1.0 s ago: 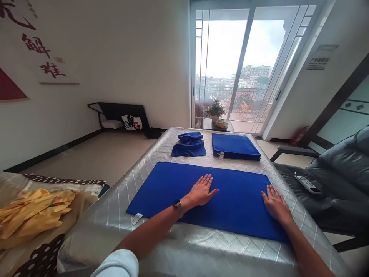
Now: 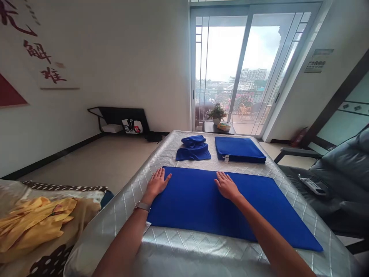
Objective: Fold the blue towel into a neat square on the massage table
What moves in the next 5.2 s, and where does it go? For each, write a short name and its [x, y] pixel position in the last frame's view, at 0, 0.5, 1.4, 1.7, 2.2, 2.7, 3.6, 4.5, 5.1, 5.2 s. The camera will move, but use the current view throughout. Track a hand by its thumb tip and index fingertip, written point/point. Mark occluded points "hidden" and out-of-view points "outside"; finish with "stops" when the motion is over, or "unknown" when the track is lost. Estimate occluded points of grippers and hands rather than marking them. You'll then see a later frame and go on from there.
left hand: [170, 175]/[163, 169] [170, 175]/[163, 169] [189, 173]/[185, 167] [172, 170]/[166, 165] [172, 170]/[166, 165] [171, 170]/[167, 165] [220, 180]/[216, 172] [176, 172]/[171, 165] stops
right hand: [217, 180]/[218, 173] [262, 184]/[265, 178] [265, 184]/[269, 178] [265, 184]/[268, 178] [246, 179]/[247, 173] [241, 182]/[243, 175] unknown

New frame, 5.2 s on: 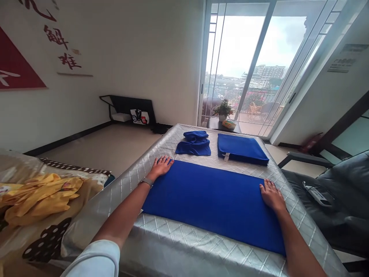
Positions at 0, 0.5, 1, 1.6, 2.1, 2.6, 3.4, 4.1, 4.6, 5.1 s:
left hand: [174, 162]/[170, 157] [216, 177]/[214, 169] [174, 164]/[172, 158] [173, 164]/[171, 158] [173, 164]/[171, 158] [206, 173]/[205, 165] [166, 169]/[162, 161] [166, 169]/[162, 162] [189, 178]/[187, 168] [179, 195]/[178, 181]
right hand: [261, 186]/[265, 180] [261, 185]/[266, 180] [262, 185]/[266, 180] [209, 176]/[213, 169] [262, 186]/[266, 181] [263, 186]/[267, 181] [263, 186]/[267, 181] [247, 193]/[251, 185] [237, 195]/[240, 185] [247, 212]/[251, 200]

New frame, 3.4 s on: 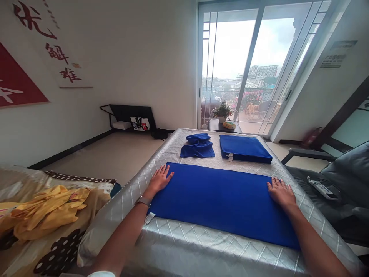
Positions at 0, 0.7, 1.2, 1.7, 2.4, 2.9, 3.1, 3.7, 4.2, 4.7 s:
left hand: [173, 173]/[168, 166] [172, 173]/[168, 166] [197, 180]/[194, 171] [188, 198]/[186, 184] [193, 197]/[191, 184] [186, 202]/[185, 187] [167, 198]/[164, 184] [213, 195]/[212, 183] [183, 186]/[179, 175] [170, 183]/[165, 174]
right hand: [269, 183]/[273, 178] [254, 192]/[257, 183] [245, 194]/[246, 183] [257, 210]/[259, 198] [251, 208]/[251, 196] [259, 212]/[260, 200] [286, 220]/[286, 207] [229, 193]/[230, 183] [266, 199]/[268, 189] [274, 196]/[279, 190]

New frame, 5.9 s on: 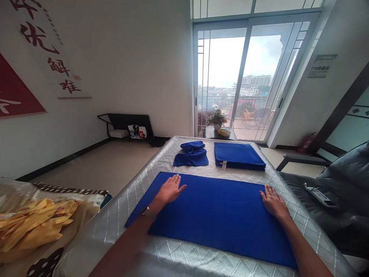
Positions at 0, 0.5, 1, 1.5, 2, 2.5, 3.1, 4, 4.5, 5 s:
left hand: [187, 186]/[181, 178] [198, 182]/[195, 174] [168, 175]/[165, 170] [168, 175]/[165, 170] [168, 176]/[166, 170] [193, 177]/[189, 171] [177, 181]/[171, 174] [165, 180]/[159, 174] [166, 178]/[161, 170] [212, 213]/[209, 196]
right hand: [261, 192]/[266, 186] [262, 193]/[266, 186] [263, 192]/[267, 186] [207, 186]/[211, 179] [263, 192]/[267, 186] [262, 192]/[267, 186] [263, 192]/[267, 186] [211, 197]/[216, 187] unknown

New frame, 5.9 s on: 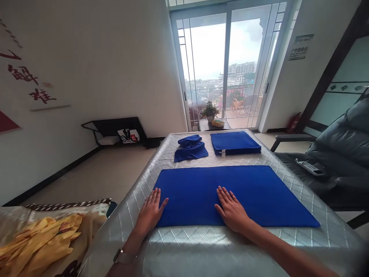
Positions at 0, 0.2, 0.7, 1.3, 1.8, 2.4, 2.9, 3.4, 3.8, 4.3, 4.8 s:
left hand: [166, 201]/[159, 190] [166, 202]/[161, 190] [196, 195]/[190, 183] [171, 197]/[165, 187] [168, 197]/[162, 186] [172, 186]/[163, 181] [204, 179]/[198, 171] [173, 173]/[165, 169] [172, 174]/[165, 169] [173, 174]/[166, 169] [227, 177]/[221, 174]
right hand: [216, 204]/[217, 190] [250, 203]/[250, 190] [283, 205]/[281, 192] [285, 208]/[282, 195] [213, 190]/[216, 179] [266, 189]/[269, 179] [266, 189]/[268, 179] [244, 179]/[246, 173] [221, 175]/[221, 168] [265, 173]/[266, 167] [271, 169]/[268, 166]

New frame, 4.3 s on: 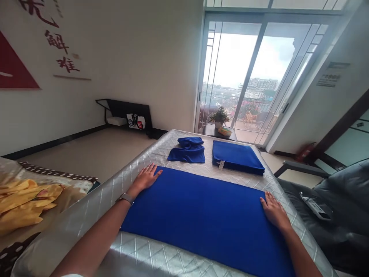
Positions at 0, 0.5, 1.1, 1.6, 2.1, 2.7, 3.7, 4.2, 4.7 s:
blue towel with white tag: [205, 212] [205, 212] [205, 212] [194, 206] [180, 203] [172, 205] [188, 175] [222, 191] [235, 199]
left hand: [161, 171]/[156, 165] [218, 192]/[212, 186] outside [230, 232]/[232, 229] [133, 218]/[130, 219] [109, 214]/[109, 219] [115, 155]/[124, 146] [168, 150]/[168, 145] [186, 204]/[185, 192]
right hand: [262, 198]/[266, 191] [271, 196]/[268, 190] [266, 193]/[267, 194] [261, 189]/[264, 192] [182, 153]/[186, 157] [153, 166]/[151, 164] [244, 146]/[241, 140] [317, 160]/[312, 155] [231, 134]/[229, 130]

